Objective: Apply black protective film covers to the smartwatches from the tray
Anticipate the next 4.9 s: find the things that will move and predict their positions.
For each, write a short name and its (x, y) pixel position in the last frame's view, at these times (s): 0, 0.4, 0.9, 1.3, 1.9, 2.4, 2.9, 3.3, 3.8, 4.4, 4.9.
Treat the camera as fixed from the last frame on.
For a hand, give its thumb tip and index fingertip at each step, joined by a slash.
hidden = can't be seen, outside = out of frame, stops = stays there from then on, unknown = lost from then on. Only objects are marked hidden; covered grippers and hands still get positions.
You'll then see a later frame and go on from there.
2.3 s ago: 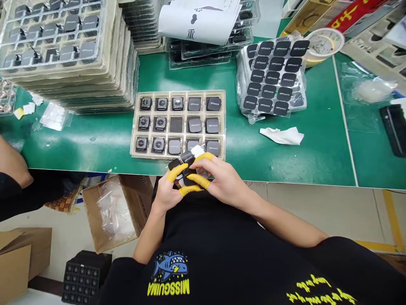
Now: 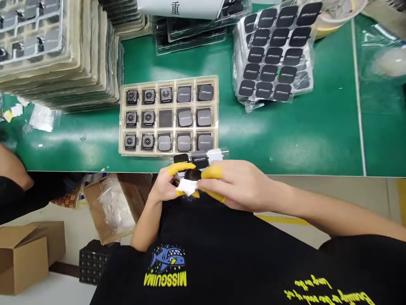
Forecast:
black smartwatch: (193, 175) (186, 174) (184, 175) (180, 172) (181, 179) (180, 177) (179, 175) (182, 177) (180, 180) (177, 183) (181, 177)
clear backing sheet with white squares: (203, 164) (199, 176) (199, 163) (193, 175) (191, 183) (193, 160) (193, 176) (193, 186) (193, 159) (191, 167) (196, 181)
white wiping cloth: (187, 186) (190, 157) (180, 185) (184, 157) (175, 166) (172, 179) (189, 158) (175, 161) (173, 178) (177, 178) (175, 162)
black protective film cover: (200, 159) (196, 159) (192, 158) hidden hidden hidden hidden hidden (187, 158) (187, 158) hidden
black protective film cover: (181, 158) (174, 158) (176, 160) (167, 157) (169, 159) (177, 161) (167, 158) stops
left hand: (199, 199)/(195, 168) (193, 193)/(185, 165) (193, 195)/(189, 167) (188, 190)/(179, 161) (186, 199)/(181, 165) (189, 205)/(187, 171) (185, 194)/(178, 164) (187, 197)/(182, 167) (186, 201)/(182, 166) (184, 200)/(180, 166) (185, 197)/(179, 166)
right hand: (206, 188)/(200, 192) (207, 160)/(204, 168) (195, 184)/(191, 192) (197, 160)/(191, 164) (187, 169)/(183, 171) (183, 183)/(178, 185) (201, 165)/(196, 166) (184, 167)/(181, 169) (187, 185)/(180, 185) (192, 184)/(188, 185) (190, 164)/(184, 166)

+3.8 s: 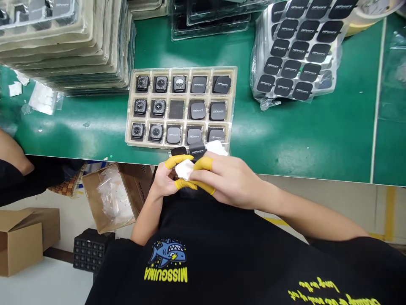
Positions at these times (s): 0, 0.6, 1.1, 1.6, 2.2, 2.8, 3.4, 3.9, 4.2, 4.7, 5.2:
black smartwatch: (188, 173) (185, 175) (189, 170) hidden hidden (189, 173) (186, 173) (198, 177) (197, 177) (196, 175) (187, 172)
clear backing sheet with white squares: (204, 152) (201, 160) (204, 175) (202, 152) (205, 154) (204, 156) (203, 172) (213, 178) (211, 179) (210, 177) (204, 173)
white wiping cloth: (185, 169) (188, 169) (188, 153) (181, 164) (186, 171) (186, 167) (280, 124) (281, 130) stops
black protective film cover: (197, 151) (197, 151) hidden hidden (200, 152) (197, 151) (194, 154) (208, 159) (207, 160) (204, 158) (217, 180)
black protective film cover: (179, 152) (178, 151) (176, 151) (182, 152) (182, 152) (179, 150) (175, 153) (188, 156) (188, 156) (186, 155) (178, 152)
left hand: (194, 195)/(191, 159) (192, 193)/(188, 159) (192, 191)/(187, 159) (194, 198)/(192, 164) (193, 195)/(193, 161) (193, 191)/(189, 158) (192, 196)/(186, 160) (203, 203)/(203, 165) (200, 203)/(201, 166) (200, 200)/(199, 164) (190, 196)/(188, 161)
right hand: (197, 178)/(190, 177) (204, 177)/(198, 178) (203, 156)/(194, 159) (193, 169)/(185, 171) (198, 177)/(194, 181) (204, 172)/(196, 173) (275, 127)/(282, 128) (217, 152)/(212, 152) (209, 151)/(209, 152) (209, 150)/(208, 155) (223, 177)/(224, 181)

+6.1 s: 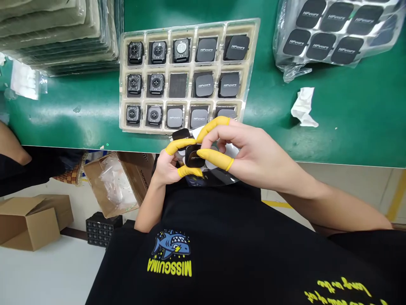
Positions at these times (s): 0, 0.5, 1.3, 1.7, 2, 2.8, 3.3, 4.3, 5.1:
black smartwatch: (193, 157) (194, 156) (193, 157) (193, 157) (192, 156) (179, 84) (175, 83) stops
black smartwatch: (181, 49) (181, 49) (181, 49) (181, 49) (181, 49) (181, 49) (177, 50) (208, 155) (198, 164)
clear backing sheet with white squares: (210, 167) (210, 167) (210, 168) (209, 167) (207, 152) (195, 168) (185, 167) (193, 149) (199, 144)
black protective film cover: (194, 155) (195, 154) (194, 156) (193, 156) (192, 155) (179, 84) (175, 83) stops
black protective film cover: (181, 135) (181, 135) (181, 135) (181, 136) (178, 136) (173, 148) (163, 151) (181, 149) (178, 144)
left hand: (201, 179)/(192, 142) (200, 181)/(191, 143) (198, 179)/(191, 143) (200, 181)/(192, 142) (196, 179)/(190, 144) (181, 163)/(184, 154) (170, 165)/(178, 162) (208, 176)/(198, 148) (201, 182)/(195, 148)
right hand: (199, 153)/(205, 157) (199, 151)/(205, 157) (198, 151)/(204, 157) (196, 151)/(202, 156) (196, 158)/(192, 139) (177, 69)/(173, 75) (176, 49)/(180, 36) (193, 162)/(200, 151) (197, 157)/(200, 157)

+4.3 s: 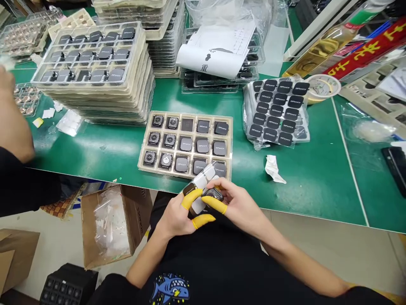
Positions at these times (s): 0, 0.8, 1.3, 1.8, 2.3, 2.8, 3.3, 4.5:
black smartwatch: (213, 197) (204, 203) (200, 203) (200, 202) (202, 201) (208, 200) hidden (199, 205)
clear backing sheet with white squares: (199, 191) (203, 187) (203, 187) (211, 197) (213, 195) (222, 195) (216, 186) (210, 196)
white wiping cloth: (274, 169) (274, 169) (274, 169) (274, 169) (274, 169) (276, 169) (204, 202) (200, 197)
black protective film cover: (189, 189) (187, 184) (184, 183) (187, 182) (188, 182) (194, 179) (198, 183) (191, 180)
left hand: (211, 218)/(203, 190) (206, 223)/(200, 190) (208, 219)/(198, 191) (202, 214)/(188, 194) (205, 213)/(192, 191) (215, 219)/(203, 189) (213, 227)/(209, 197) (204, 224)/(201, 189)
right hand: (201, 201)/(204, 193) (204, 198)/(205, 198) (216, 202)/(221, 208) outside (404, 107)/outside (275, 171)/(268, 169) (214, 204)/(205, 210) (209, 196)/(201, 199)

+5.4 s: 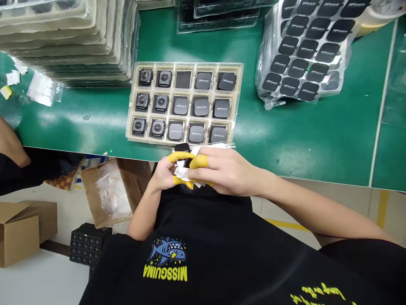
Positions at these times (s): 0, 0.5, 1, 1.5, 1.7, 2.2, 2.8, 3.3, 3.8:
black smartwatch: (188, 164) (183, 162) (186, 160) (184, 172) (184, 171) (183, 168) (183, 169) (182, 168) (180, 167)
clear backing sheet with white squares: (200, 151) (201, 161) (199, 148) (200, 155) (200, 154) (201, 168) (200, 171) (201, 151) (198, 168)
white wiping cloth: (183, 174) (213, 137) (181, 167) (190, 165) (178, 172) (206, 144) (195, 146) (174, 168) (206, 140)
black protective film cover: (182, 148) (170, 144) (174, 145) (173, 147) (176, 148) (172, 147) (173, 149) (179, 149) (171, 148)
left hand: (192, 192)/(191, 157) (188, 184)/(181, 150) (191, 189)/(188, 154) (186, 195)/(184, 156) (189, 193)/(186, 159) (187, 194)/(182, 154) (186, 193)/(182, 157) (190, 193)/(188, 160) (183, 189)/(179, 154)
right hand: (197, 169)/(188, 173) (218, 144)/(212, 146) (197, 168)/(191, 173) (206, 172)/(198, 172) (193, 176)/(186, 179) (218, 149)/(210, 149) (210, 148)/(200, 151) (189, 169)/(186, 172) (218, 147)/(211, 148)

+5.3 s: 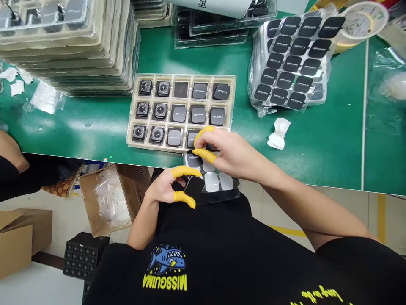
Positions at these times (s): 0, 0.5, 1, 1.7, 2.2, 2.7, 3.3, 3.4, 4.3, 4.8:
black smartwatch: (193, 188) (186, 188) (183, 178) (185, 177) (185, 177) (185, 177) (184, 177) (184, 177) (185, 155) (178, 90)
clear backing sheet with white squares: (211, 179) (204, 186) (200, 169) (201, 184) (201, 184) (201, 185) (200, 185) (200, 185) (184, 173) (172, 178)
black protective film cover: (194, 160) (201, 164) (211, 170) (185, 176) (184, 176) (184, 175) (183, 176) (183, 176) (185, 155) (178, 90)
left hand: (190, 215)/(199, 175) (180, 216)/(189, 176) (183, 201)/(184, 166) (185, 202)/(185, 164) (184, 201)/(186, 164) (184, 200)/(185, 164) (184, 201)/(185, 164) (184, 201)/(185, 164) (173, 175)/(169, 164) (158, 182)/(156, 177)
right hand: (199, 151)/(200, 155) (201, 169)/(197, 172) (219, 168)/(224, 172) (189, 173)/(196, 177) (188, 173)/(195, 177) (187, 174)/(196, 176) (187, 173)/(194, 177) (187, 172)/(194, 176) (179, 149)/(180, 150) (176, 83)/(175, 79)

